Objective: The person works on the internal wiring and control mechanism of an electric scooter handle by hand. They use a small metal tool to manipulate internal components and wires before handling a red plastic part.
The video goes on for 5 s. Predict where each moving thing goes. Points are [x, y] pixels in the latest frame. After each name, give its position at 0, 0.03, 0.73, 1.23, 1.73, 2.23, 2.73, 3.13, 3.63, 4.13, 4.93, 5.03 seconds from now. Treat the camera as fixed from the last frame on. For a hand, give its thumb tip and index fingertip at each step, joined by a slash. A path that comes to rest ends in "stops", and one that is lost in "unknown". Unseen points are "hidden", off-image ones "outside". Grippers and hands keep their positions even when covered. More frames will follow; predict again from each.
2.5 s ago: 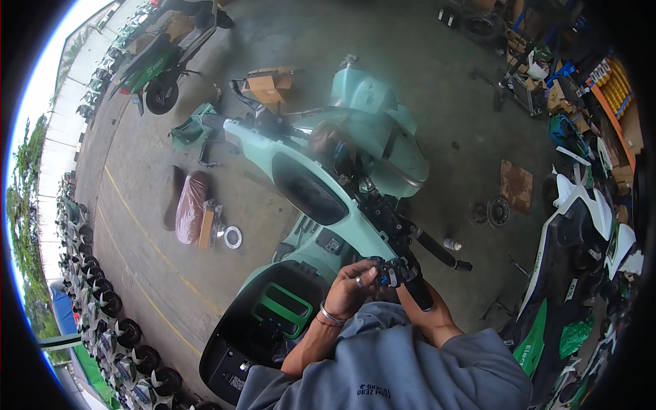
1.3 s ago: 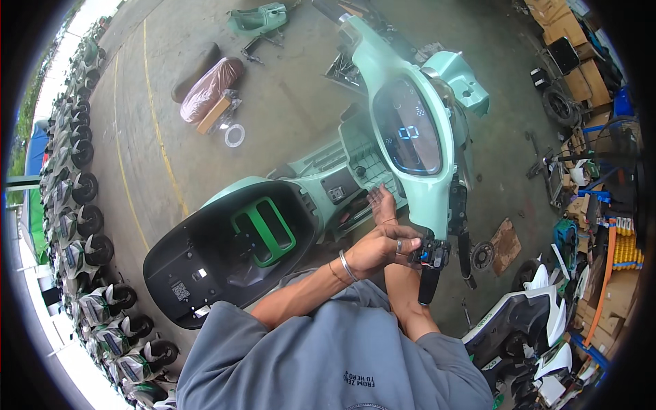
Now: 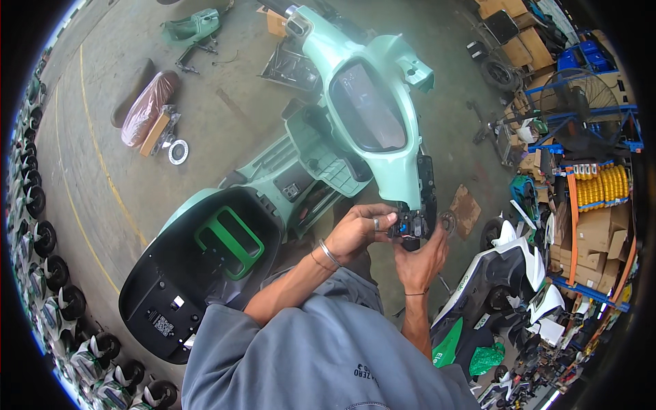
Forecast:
black wired switch module with blue button: [410, 223] [410, 224] [410, 225] [410, 226] [411, 226] [412, 226] [414, 227] [414, 226] [402, 225] [440, 183] stops
left hand: [394, 215]/[404, 218] [394, 215]/[404, 218] [392, 215]/[404, 220] [393, 217]/[402, 218] [393, 216]/[402, 218] [393, 216]/[402, 217] [396, 218]/[403, 218] [395, 217]/[405, 219] [391, 212]/[402, 213] [372, 199]/[372, 192] [244, 68]/[254, 31] [246, 66]/[257, 34]
right hand: [401, 241]/[440, 219] [401, 241]/[439, 218] [399, 241]/[437, 218] [399, 238]/[438, 219] [399, 239]/[437, 219] [400, 240]/[438, 218] [399, 240]/[440, 218] [399, 241]/[441, 218] [401, 240]/[441, 217] [418, 232]/[453, 206] [463, 197]/[478, 157] [463, 198]/[479, 159]

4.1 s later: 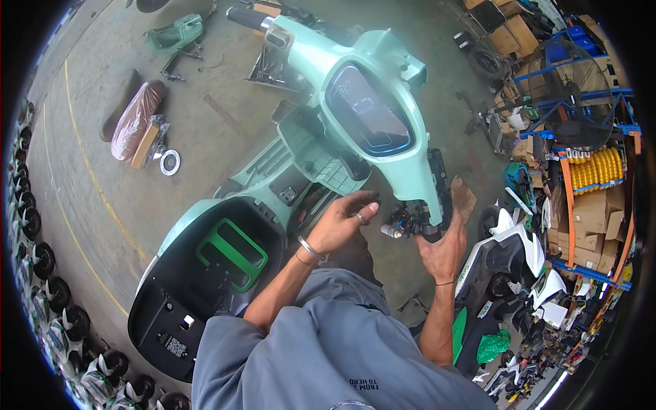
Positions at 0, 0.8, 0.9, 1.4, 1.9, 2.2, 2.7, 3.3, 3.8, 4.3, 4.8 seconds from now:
mint green scooter handlebar with display: [367, 111] [359, 106] [362, 107] [348, 101] [338, 90] [337, 93] [346, 100] [339, 99] [340, 102] [338, 96] [338, 97]
black wired switch module with blue button: [405, 219] [405, 219] [405, 219] [405, 219] [405, 219] [405, 219] [405, 219] [405, 219] [405, 219] [442, 187] [453, 191]
left hand: [376, 204]/[375, 195] [233, 74]/[241, 35] [235, 73]/[244, 39] [228, 72]/[236, 49] [236, 73]/[238, 47] [235, 70]/[237, 49] [230, 69]/[239, 49] stops
right hand: [422, 231]/[455, 203] [465, 194]/[478, 153] [465, 194]/[479, 155] [459, 193]/[487, 169] [373, 191]/[374, 190] [366, 153]/[356, 152] [364, 146]/[355, 142] [353, 143]/[351, 146] [407, 184]/[429, 178] [421, 180]/[445, 171] [429, 186]/[460, 182]

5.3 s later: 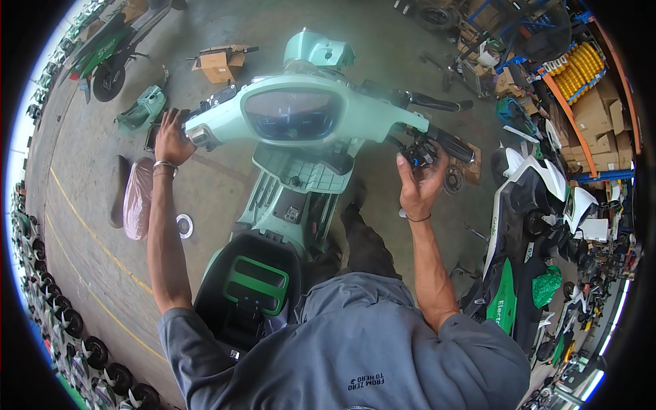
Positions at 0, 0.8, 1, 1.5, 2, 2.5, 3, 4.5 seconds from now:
mint green scooter handlebar with display: [293, 115] [294, 115] [298, 113] [306, 111] [308, 111] [310, 108] [311, 108] [304, 106]
right hand: [402, 159]/[429, 141] [407, 157]/[431, 138] [408, 157]/[435, 136] [412, 153]/[436, 132] [415, 151]/[438, 129] [416, 153]/[437, 130] [417, 153]/[438, 130] [394, 182]/[425, 149]

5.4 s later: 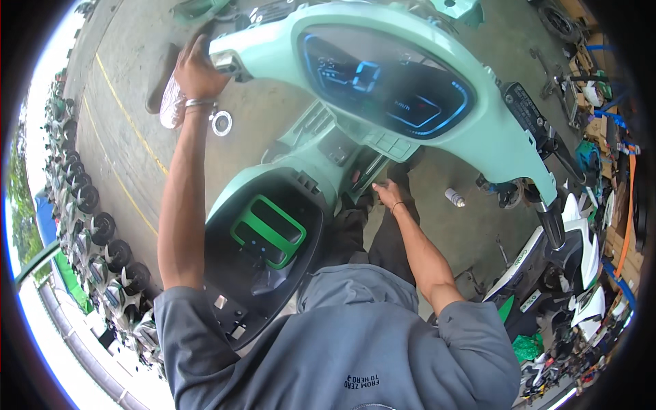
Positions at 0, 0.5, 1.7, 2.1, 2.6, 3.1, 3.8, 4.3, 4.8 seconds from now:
mint green scooter handlebar with display: [384, 82] [294, 182] [289, 112] [343, 65] [382, 85] stops
black wired switch module with blue button: [500, 189] [500, 189] [500, 189] [500, 189] [500, 189] [472, 212] [466, 225] [474, 244] [474, 244]
small flat red case with metal top: hidden hidden [363, 181] [430, 209] [452, 243] [490, 286] [515, 221] [515, 202] [503, 207]
left hand: [224, 58]/[210, 38] [209, 61]/[198, 52] [210, 76]/[195, 58] [233, 84]/[199, 72] [475, 179]/[474, 149] [461, 207]/[465, 189] [464, 211]/[461, 176] [464, 232]/[466, 193] [474, 243]/[470, 200]
right hand: [372, 186]/[381, 182] [355, 176]/[367, 169] [369, 179]/[371, 177] [440, 207]/[437, 197] [448, 247]/[451, 234] [494, 283]/[493, 273] [516, 220]/[520, 199] [514, 210]/[522, 156] [506, 209]/[500, 175]

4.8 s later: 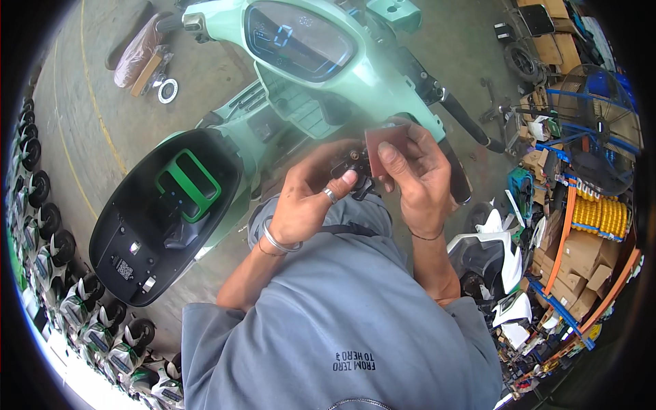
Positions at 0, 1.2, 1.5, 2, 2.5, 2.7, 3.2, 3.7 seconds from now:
black wired switch module with blue button: [355, 170] [351, 172] [350, 178] [345, 176] [343, 161] stops
small flat red case with metal top: [387, 150] [383, 148] [363, 147] [357, 144] [388, 144] [386, 142] [372, 139] [358, 133]
left hand: [358, 176]/[360, 145] [339, 160]/[343, 139] [337, 163]/[345, 139] [329, 156]/[345, 140] [335, 144]/[338, 128] [339, 144]/[339, 131] [342, 146]/[339, 131] [341, 149]/[338, 131]
right hand: [387, 147]/[388, 127] [388, 145]/[396, 120] [366, 144]/[375, 118] [364, 142]/[373, 120] [392, 139]/[402, 111] [390, 137]/[398, 112] [381, 134]/[389, 112] [368, 131]/[371, 108]

